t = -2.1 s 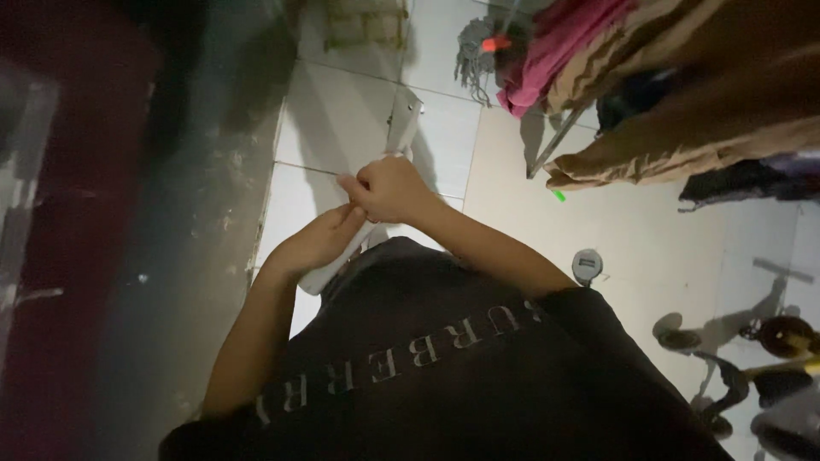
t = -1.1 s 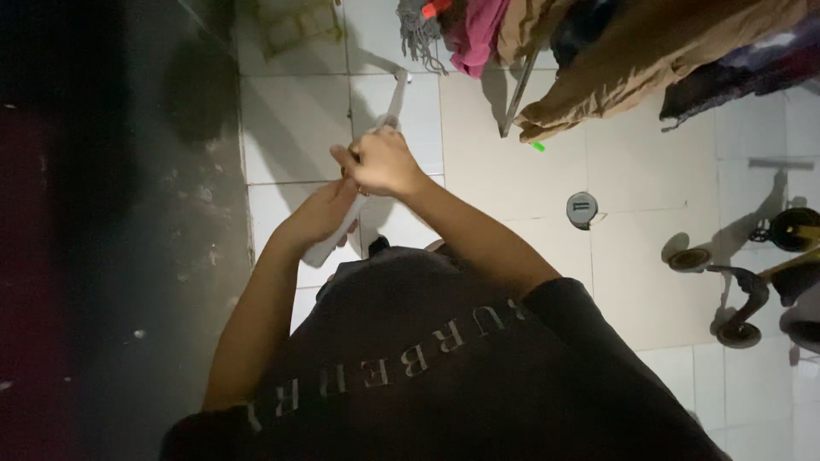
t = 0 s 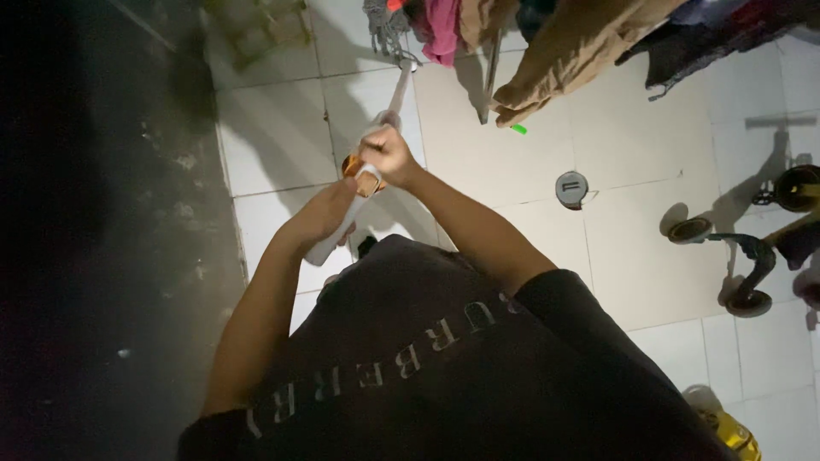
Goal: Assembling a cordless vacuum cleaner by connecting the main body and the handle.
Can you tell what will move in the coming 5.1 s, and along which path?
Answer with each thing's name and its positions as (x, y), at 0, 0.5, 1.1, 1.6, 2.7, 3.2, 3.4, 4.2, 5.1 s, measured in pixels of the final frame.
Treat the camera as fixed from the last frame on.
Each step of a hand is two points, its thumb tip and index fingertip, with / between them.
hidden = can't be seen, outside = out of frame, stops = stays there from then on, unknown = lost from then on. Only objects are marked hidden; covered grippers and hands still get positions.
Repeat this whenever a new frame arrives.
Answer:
white cordless stick vacuum: (369, 151) (438, 174) (486, 209) (485, 169) (488, 207) (480, 195) (478, 225) (515, 237) (523, 351)
left hand: (351, 179)/(360, 204) (422, 203)/(424, 222) (473, 249)/(465, 256) (482, 200)/(472, 195) (478, 250)/(456, 246) (479, 227)/(464, 227) (482, 266)/(462, 265) (527, 268)/(504, 249) (538, 381)/(513, 355)
right hand: (360, 151)/(376, 158) (425, 173)/(435, 185) (471, 217)/(477, 229) (470, 171)/(476, 180) (465, 217)/(462, 228) (472, 186)/(467, 199) (471, 222)/(467, 236) (523, 254)/(527, 228) (531, 369)/(536, 343)

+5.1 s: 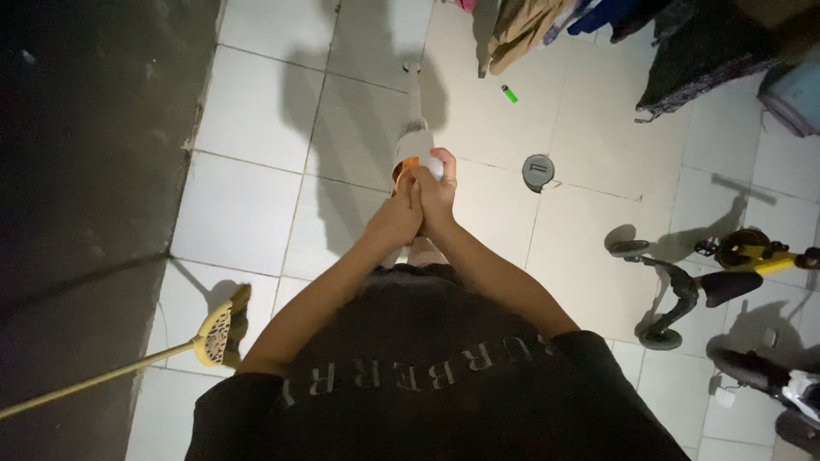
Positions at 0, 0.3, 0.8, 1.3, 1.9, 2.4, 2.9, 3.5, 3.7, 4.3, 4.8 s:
white cordless stick vacuum: (415, 154) (426, 108) (442, 32) (439, 68) (429, 189) (421, 206) (410, 99) (388, 26) (366, 6) outside outside
left hand: (418, 184)/(407, 171) (429, 141)/(418, 128) (451, 64)/(444, 73) (448, 101)/(442, 109) (440, 224)/(429, 218) (435, 237)/(426, 229) (428, 123)/(420, 131) (402, 42)/(384, 42) (376, 33)/(366, 48) outside outside
right hand: (416, 171)/(430, 151) (427, 122)/(439, 104) (448, 49)/(459, 31) (443, 89)/(451, 72) (435, 208)/(442, 186) (429, 216)/(435, 192) (422, 109)/(425, 91) (398, 38)/(401, 24) (368, 11)/(372, 29) outside outside

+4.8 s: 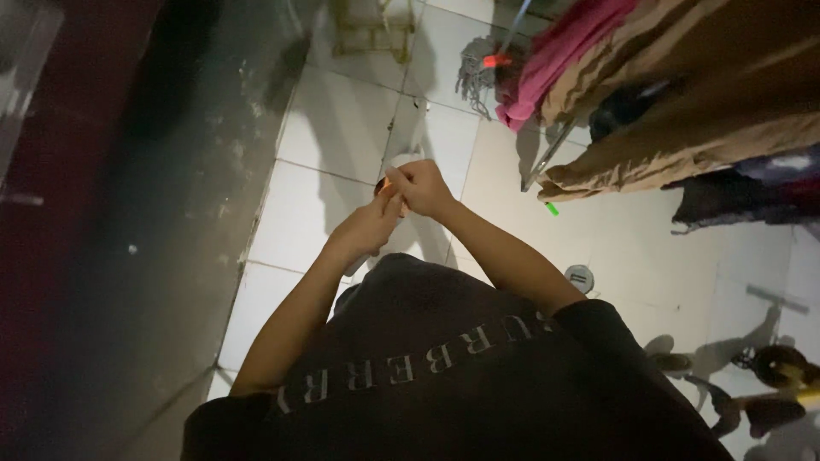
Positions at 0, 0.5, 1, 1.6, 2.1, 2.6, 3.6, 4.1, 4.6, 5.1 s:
white cordless stick vacuum: (401, 173) (404, 174) (431, 171) (451, 184) (473, 202) (483, 211) (532, 299) (518, 422) outside outside
left hand: (399, 196)/(394, 186) (393, 194)/(389, 191) (419, 195)/(412, 190) (436, 195)/(430, 200) (456, 219)/(447, 211) (462, 226)/(450, 218) (536, 335)/(514, 309) outside/(508, 452) outside outside
right hand: (386, 170)/(397, 185) (380, 170)/(390, 187) (407, 167)/(413, 181) (423, 168)/(430, 185) (456, 191)/(448, 208) (461, 199)/(452, 219) (525, 299)/(517, 309) (526, 430)/(527, 431) outside outside

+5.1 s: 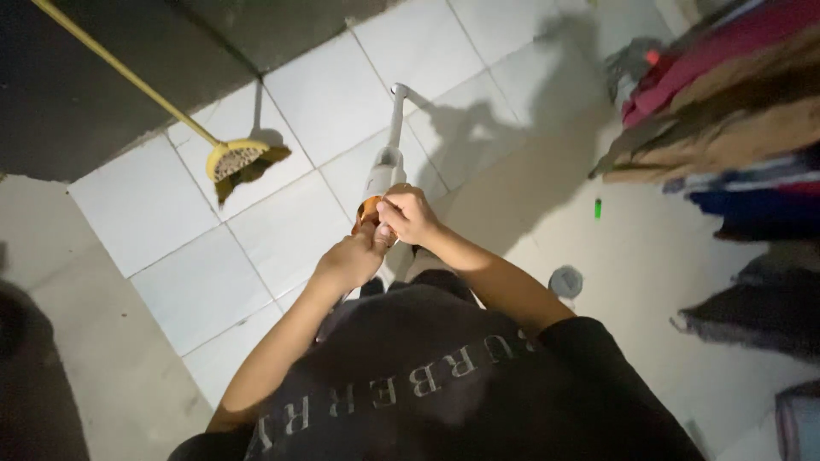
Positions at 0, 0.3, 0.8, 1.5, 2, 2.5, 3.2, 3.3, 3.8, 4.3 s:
white cordless stick vacuum: (382, 187) (399, 111) (388, 95) (410, 267) (395, 206) (364, 127) (345, 117) (343, 129) (330, 120) (323, 139)
left hand: (386, 227)/(375, 232) (407, 152)/(392, 164) (398, 137)/(383, 147) (431, 307)/(412, 305) (414, 241)/(397, 242) (379, 163)/(368, 175) (365, 149)/(360, 171) (361, 158)/(357, 180) (356, 146)/(353, 165) (345, 163)/(348, 186)
right hand: (379, 201)/(387, 215) (397, 126)/(391, 136) (388, 118)/(398, 124) (412, 284)/(413, 290) (392, 222)/(402, 227) (357, 146)/(368, 157) (341, 135)/(351, 146) (337, 144)/(351, 155) (332, 135)/(347, 141) (320, 157)/(334, 163)

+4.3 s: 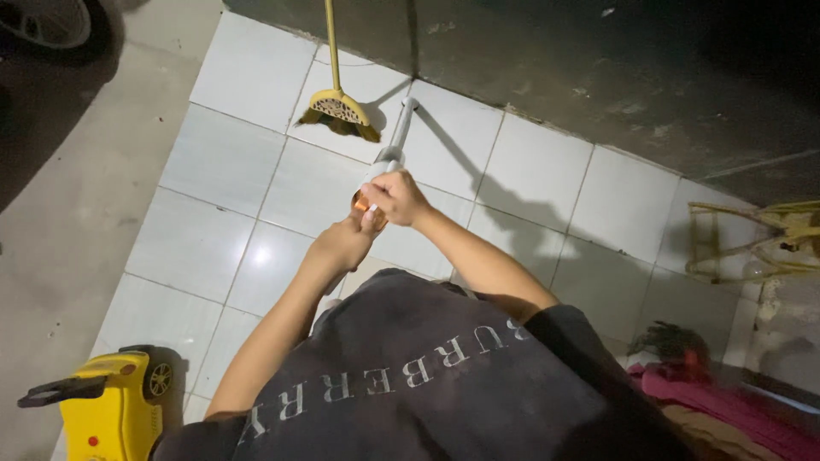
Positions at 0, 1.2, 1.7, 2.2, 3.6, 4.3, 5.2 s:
white cordless stick vacuum: (379, 178) (365, 174) (295, 251) (301, 247) (251, 318) (289, 308) (349, 355)
left hand: (372, 210)/(363, 222) (358, 210)/(357, 223) (265, 292)/(276, 299) (276, 287)/(285, 284) (200, 341)/(223, 347) (252, 337)/(265, 333) (309, 378)/(314, 367)
right hand: (363, 187)/(370, 199) (343, 189)/(354, 200) (251, 266)/(267, 280) (269, 262)/(287, 272) (191, 318)/(217, 331) (250, 313)/(258, 318) (312, 347)/(317, 354)

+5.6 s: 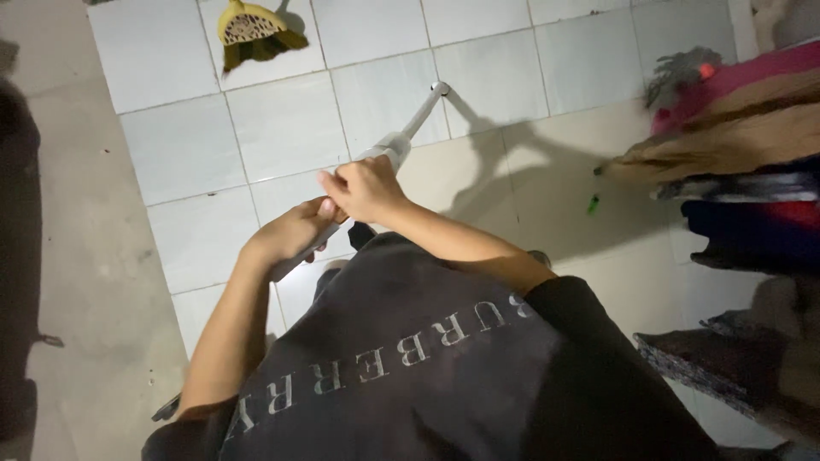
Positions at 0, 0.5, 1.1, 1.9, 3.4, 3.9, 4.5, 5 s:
white cordless stick vacuum: (372, 168) (414, 158) (277, 254) (349, 131) (276, 75) (306, 77) (467, 69) (453, 65)
left hand: (334, 199)/(338, 213) (400, 196)/(394, 195) (225, 299)/(240, 303) (309, 154)/(312, 170) (231, 69)/(236, 114) (275, 78)/(258, 117) (451, 75)/(420, 113) (429, 68)/(413, 106)
right hand: (315, 176)/(342, 195) (387, 170)/(393, 179) (212, 274)/(243, 286) (305, 128)/(315, 148) (281, 76)/(294, 88) (318, 78)/(326, 87) (477, 73)/(478, 80) (450, 69)/(455, 70)

